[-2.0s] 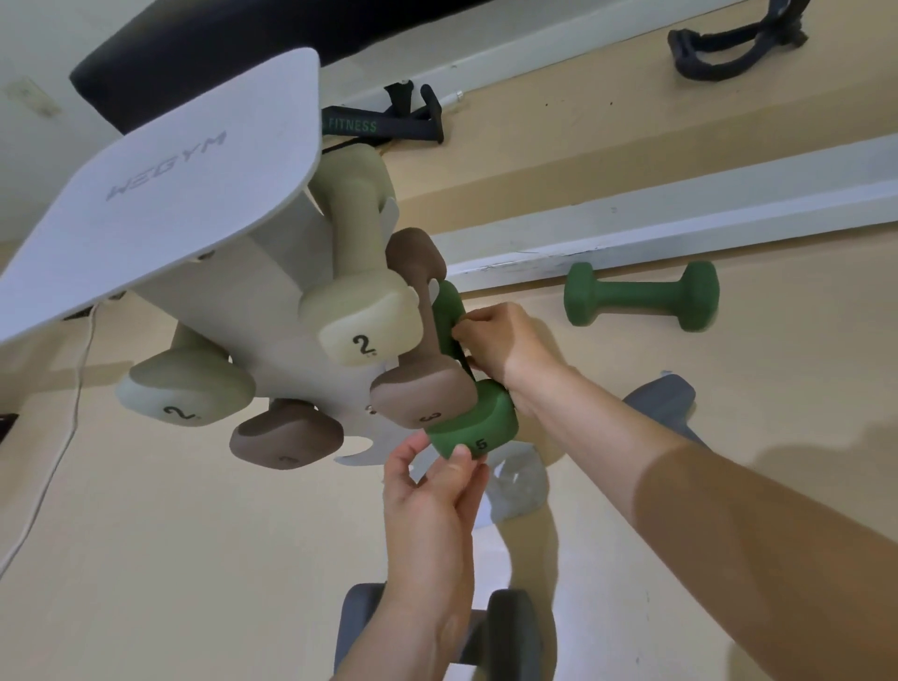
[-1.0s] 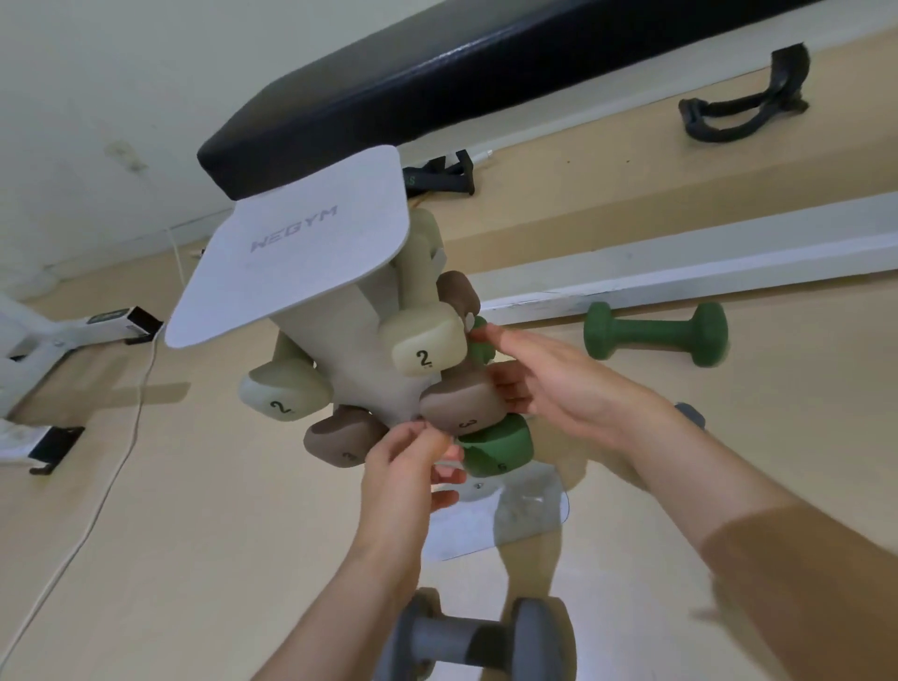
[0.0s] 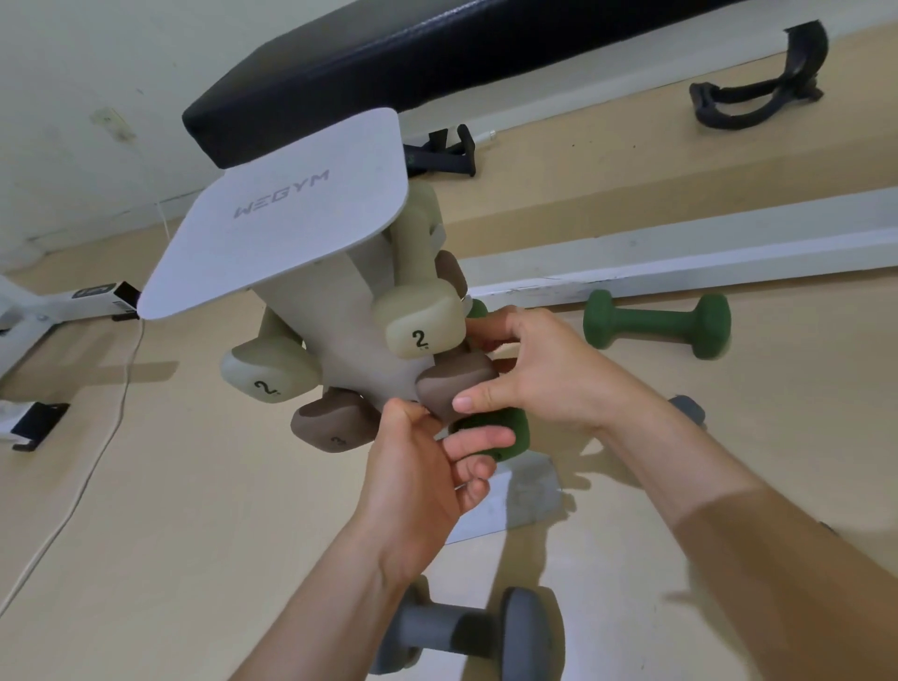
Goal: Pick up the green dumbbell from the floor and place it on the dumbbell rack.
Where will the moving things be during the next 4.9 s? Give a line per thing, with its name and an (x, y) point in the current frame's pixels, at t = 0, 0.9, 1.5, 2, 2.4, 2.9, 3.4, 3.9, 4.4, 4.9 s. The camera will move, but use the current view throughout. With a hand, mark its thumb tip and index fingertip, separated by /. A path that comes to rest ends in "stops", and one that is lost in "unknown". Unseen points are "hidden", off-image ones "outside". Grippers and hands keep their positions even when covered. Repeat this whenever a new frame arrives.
green dumbbell: (657, 323) (657, 323) (648, 314) (642, 339) (665, 399) (664, 518) (383, 632) outside (231, 618) (256, 613)
dark gray dumbbell: hidden hidden (727, 503) (710, 527) (689, 568) (703, 575) stops
left hand: (433, 407)/(492, 407) (464, 443)/(451, 433) (661, 464)/(656, 392) (615, 482)/(619, 429) (637, 557)/(594, 483) (618, 606)/(601, 542) (339, 504)/(432, 552) outside/(169, 644) (283, 612)/(272, 572) (301, 565)/(339, 579)
right hand: (451, 408)/(438, 341) (489, 447)/(472, 378) (646, 352)/(626, 312) (625, 340)/(635, 318) (636, 380)/(633, 396) (613, 470)/(613, 503) (406, 629)/(398, 564) (244, 664)/(250, 644) (252, 577)/(269, 592) (256, 590)/(301, 584)

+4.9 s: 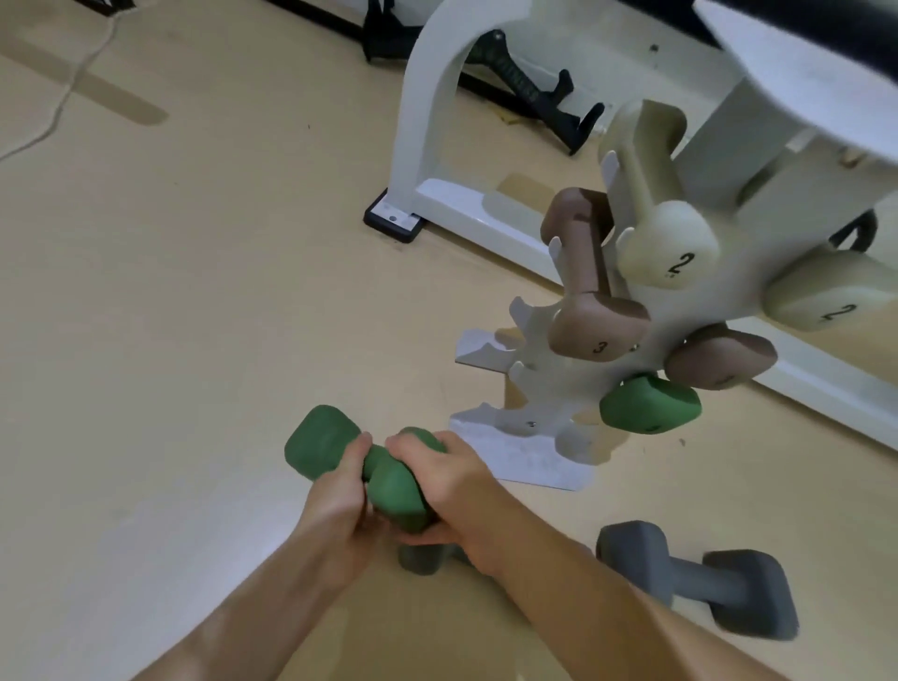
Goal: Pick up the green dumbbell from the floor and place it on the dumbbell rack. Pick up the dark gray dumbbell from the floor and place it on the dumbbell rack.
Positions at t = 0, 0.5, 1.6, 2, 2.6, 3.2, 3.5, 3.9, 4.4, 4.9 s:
green dumbbell: (368, 463) (503, 304) (544, 324) (550, 324) (551, 333) (546, 348) stops
dark gray dumbbell: (456, 559) (456, 559) (456, 559) (456, 559) (456, 559) (456, 559) (504, 539) (473, 564) (417, 567) (492, 551)
left hand: (379, 432)/(405, 462) (487, 270)/(502, 314) (558, 284)/(537, 315) (531, 331)/(549, 293) (586, 339)/(591, 285) (579, 339)/(587, 268) (464, 529)/(457, 507) (408, 570)/(416, 544) (413, 547)/(429, 549) (563, 522)/(527, 538)
right hand: (377, 441)/(395, 452) (504, 335)/(493, 350) (557, 372)/(537, 367) (565, 367)/(531, 373) (563, 369)/(531, 369) (489, 469)/(493, 464) (476, 544)/(469, 539) (431, 543)/(440, 552) (402, 522)/(384, 531) (658, 587)/(624, 567)

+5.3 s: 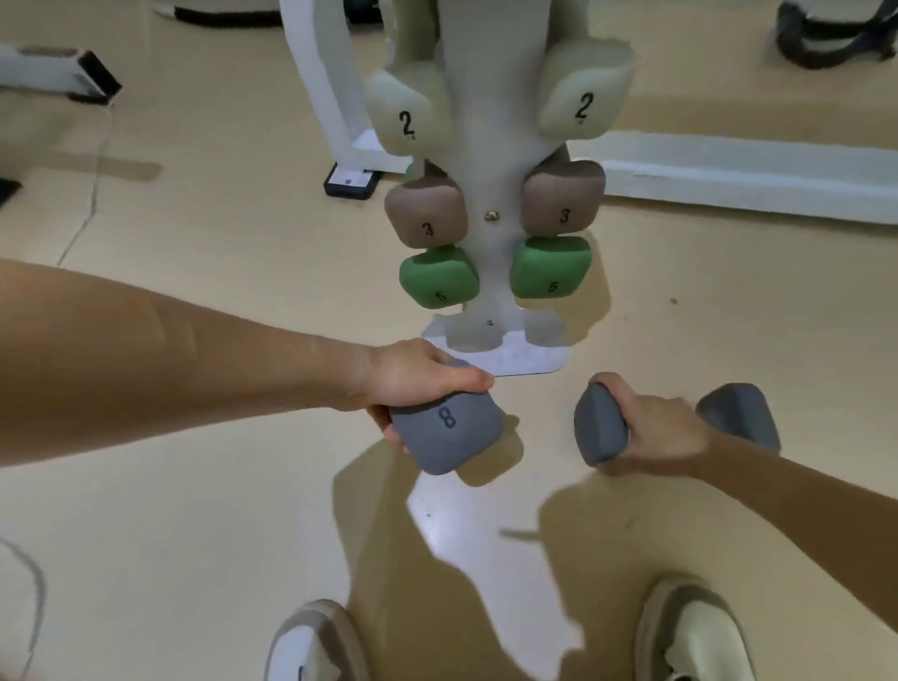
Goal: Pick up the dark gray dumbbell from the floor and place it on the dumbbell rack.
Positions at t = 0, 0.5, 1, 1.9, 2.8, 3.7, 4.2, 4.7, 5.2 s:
dark gray dumbbell: (446, 414) (547, 420) (669, 348) (592, 262) (550, 268) (543, 300) stops
dark gray dumbbell: (673, 424) (650, 501) (633, 502) (633, 502) (633, 502) (633, 502) (649, 490) (599, 436) (636, 403)
left hand: (497, 381)/(471, 405) (605, 394)/(560, 408) (724, 412)/(690, 358) (609, 310)/(600, 314) (559, 309)/(534, 319) (549, 358)/(550, 360) (587, 446)/(597, 468) (616, 369)/(617, 383) (586, 350)/(603, 348)
right hand: (602, 460)/(594, 386) (578, 497)/(582, 486) (653, 315)/(620, 330) (588, 247)/(592, 246) (546, 267)/(543, 239) (609, 404)/(580, 359) (609, 517)/(615, 509) (577, 431)/(553, 422) (609, 379)/(604, 390)

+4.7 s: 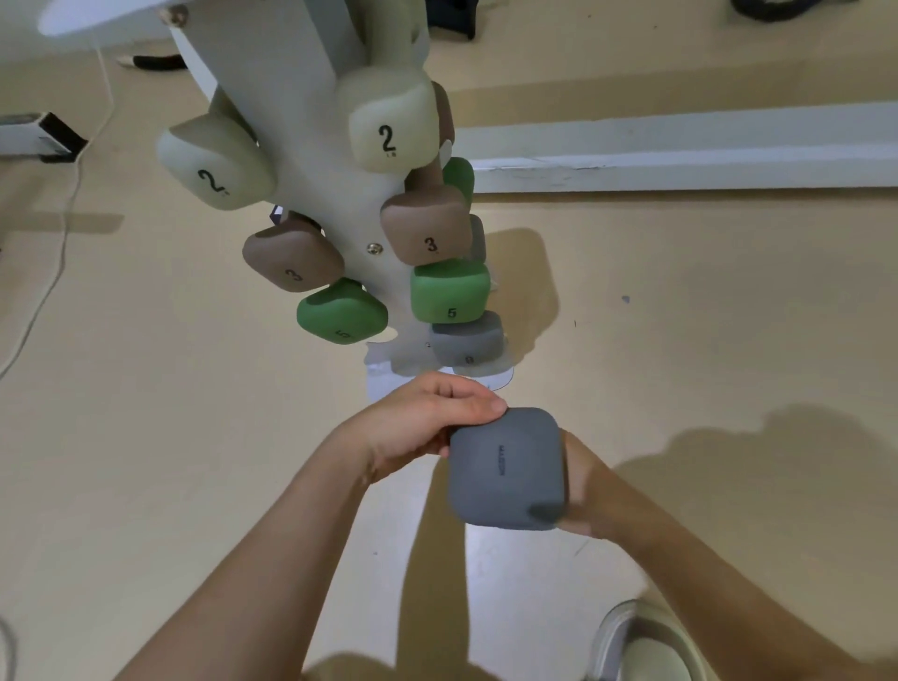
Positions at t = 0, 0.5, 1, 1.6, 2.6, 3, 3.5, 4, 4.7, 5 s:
dark gray dumbbell: (514, 470) (560, 428) (565, 442) (246, 481) (212, 497) (242, 346) (324, 319) (347, 310) (364, 311) (369, 333)
left hand: (508, 404)/(519, 416) (497, 377)/(515, 373) (532, 376)/(556, 424) (236, 374)/(251, 444) (254, 468)/(260, 478) (251, 310)/(273, 327) (331, 288)/(342, 301) (348, 267)/(370, 309) (384, 300)/(357, 329) (315, 355)/(313, 306)
right hand: (495, 465)/(481, 452) (525, 405)/(524, 416) (558, 416)/(547, 418) (223, 401)/(229, 433) (159, 454)/(224, 474) (230, 376)/(241, 375) (284, 374)/(330, 359) (330, 359)/(346, 342) (350, 360)/(382, 369) (428, 337)/(427, 346)

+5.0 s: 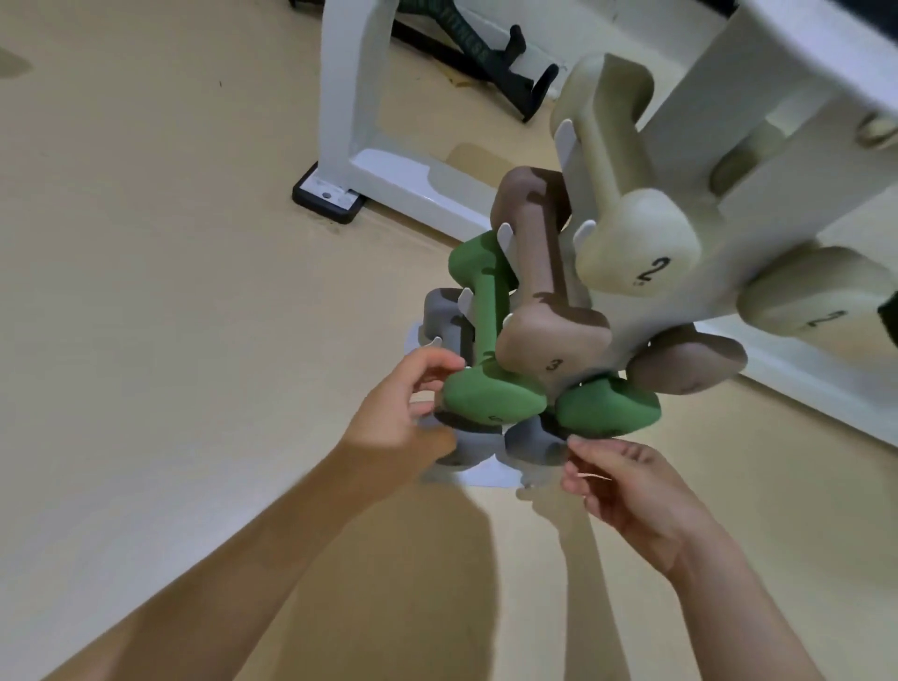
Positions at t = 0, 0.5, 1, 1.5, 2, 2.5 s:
green dumbbell: (606, 399) (605, 404) (610, 407) (614, 407) (622, 407) (622, 407)
green dumbbell: (490, 323) (488, 331) (496, 338) (496, 341) (506, 379) (506, 379)
left hand: (448, 433)/(472, 376) (491, 414)/(500, 356) (496, 411)/(499, 366) (491, 417)/(493, 345) (522, 348)/(549, 320) (537, 350)/(544, 307)
right hand: (561, 443)/(563, 455) (615, 392)/(592, 406) (608, 398)/(593, 408) (620, 420)/(612, 397) (707, 378)/(694, 404) (728, 378)/(692, 404)

